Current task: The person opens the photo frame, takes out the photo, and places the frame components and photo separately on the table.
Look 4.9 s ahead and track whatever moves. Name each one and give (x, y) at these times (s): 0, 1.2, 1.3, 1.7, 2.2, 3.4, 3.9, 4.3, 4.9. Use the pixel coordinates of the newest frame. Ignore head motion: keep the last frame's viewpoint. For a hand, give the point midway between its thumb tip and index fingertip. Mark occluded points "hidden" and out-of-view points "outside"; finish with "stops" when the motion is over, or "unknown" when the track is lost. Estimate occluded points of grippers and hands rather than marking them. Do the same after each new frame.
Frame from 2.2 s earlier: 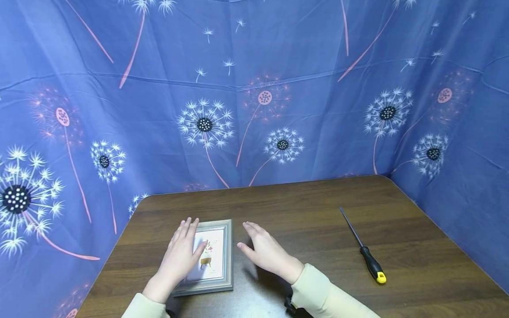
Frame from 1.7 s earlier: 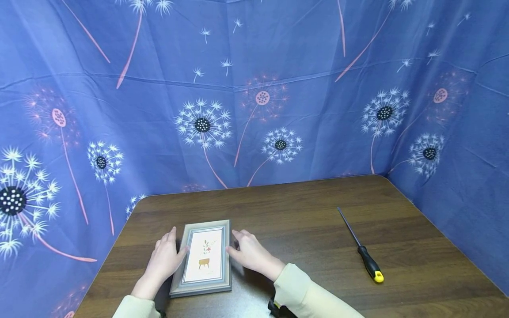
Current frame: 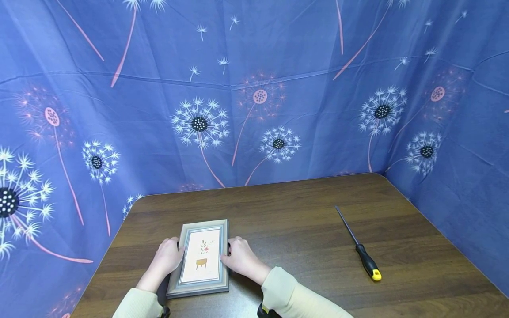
photo frame: (201, 256) (206, 253) (207, 252) (210, 250) (217, 246) (224, 240) (228, 237) (232, 235) (239, 235)
left hand: (182, 247) (185, 243) (186, 243) (189, 243) (196, 241) (208, 237) (214, 237) (217, 233) (228, 214)
right hand: (228, 254) (233, 244) (234, 243) (237, 239) (242, 234) (244, 220) (245, 216) (246, 212) (246, 210)

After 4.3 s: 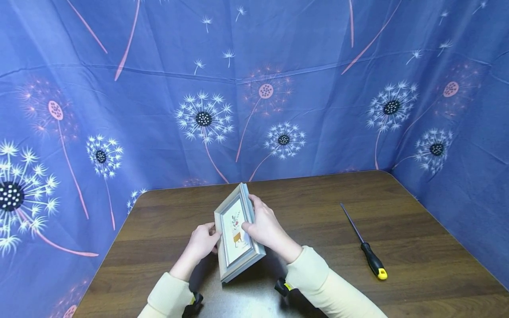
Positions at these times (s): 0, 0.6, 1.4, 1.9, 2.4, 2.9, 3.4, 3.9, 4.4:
photo frame: (236, 232) (244, 232) (245, 234) (246, 232) (247, 230) (244, 225) (244, 223) (247, 222) (251, 224)
left hand: (221, 229) (233, 211) (249, 200) (252, 198) (250, 198) (247, 196) (245, 192) stops
right hand: (251, 210) (251, 207) (247, 212) (248, 210) (246, 211) (245, 210) (257, 211) (256, 226) (258, 230)

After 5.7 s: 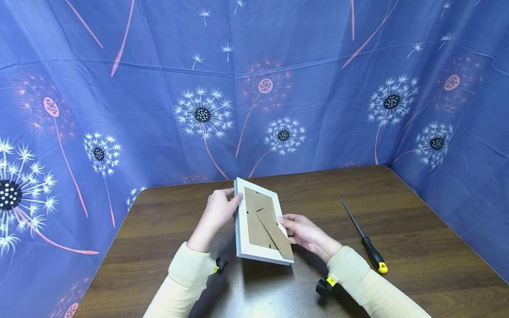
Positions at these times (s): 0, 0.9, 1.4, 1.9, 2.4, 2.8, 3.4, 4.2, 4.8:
photo frame: (262, 222) (267, 228) (269, 232) (271, 236) (273, 238) (274, 239) (276, 240) stops
left hand: (243, 192) (245, 205) (247, 212) (250, 219) (253, 226) (255, 229) stops
right hand: (281, 223) (292, 223) (296, 224) (298, 225) (300, 227) (301, 230) (301, 231) (302, 233) (303, 234)

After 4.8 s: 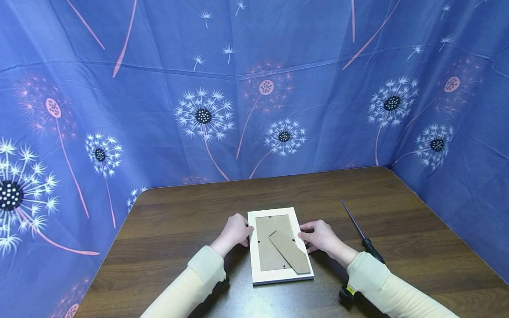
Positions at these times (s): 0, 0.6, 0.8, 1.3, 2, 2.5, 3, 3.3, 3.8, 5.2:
screwdriver with black and yellow handle: (365, 239) (365, 239) (365, 239) (365, 239) (365, 239) (360, 241) (359, 241) (360, 241) (360, 240) (349, 213)
right hand: (304, 235) (304, 237) (306, 238) (325, 235) (361, 235) (373, 247) (375, 254) (376, 253) (377, 251) (371, 224)

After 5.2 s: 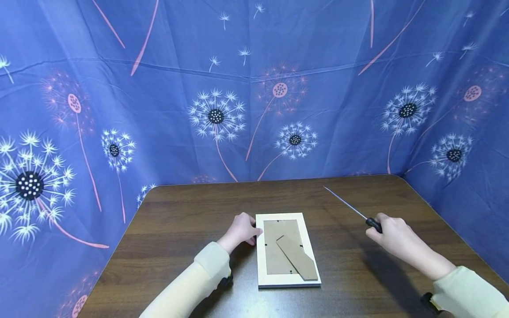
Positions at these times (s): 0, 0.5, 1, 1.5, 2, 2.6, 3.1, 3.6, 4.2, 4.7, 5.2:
screwdriver with black and yellow handle: (368, 221) (357, 214) (348, 214) (340, 215) (332, 219) (326, 228) (322, 231) (320, 231) (319, 233) (318, 231) (315, 228)
left hand: (263, 229) (263, 231) (263, 239) stops
right hand: (383, 232) (371, 223) (356, 222) (350, 222) (343, 227) (337, 235) (333, 238) (331, 238) (330, 240) (330, 240) (328, 236)

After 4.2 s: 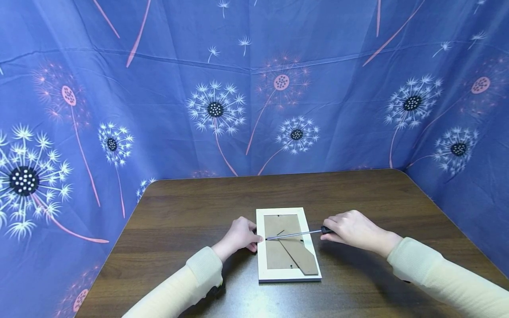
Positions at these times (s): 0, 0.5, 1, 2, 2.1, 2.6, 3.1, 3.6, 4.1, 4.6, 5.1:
screwdriver with black and yellow handle: (322, 231) (321, 229) (319, 226) (303, 215) (300, 214) (289, 210) (279, 208) (270, 211) (265, 214) (265, 214) (288, 206)
right hand: (332, 236) (332, 236) (330, 232) (317, 221) (315, 220) (302, 215) (289, 212) (277, 210) (269, 210) (270, 210) (300, 210)

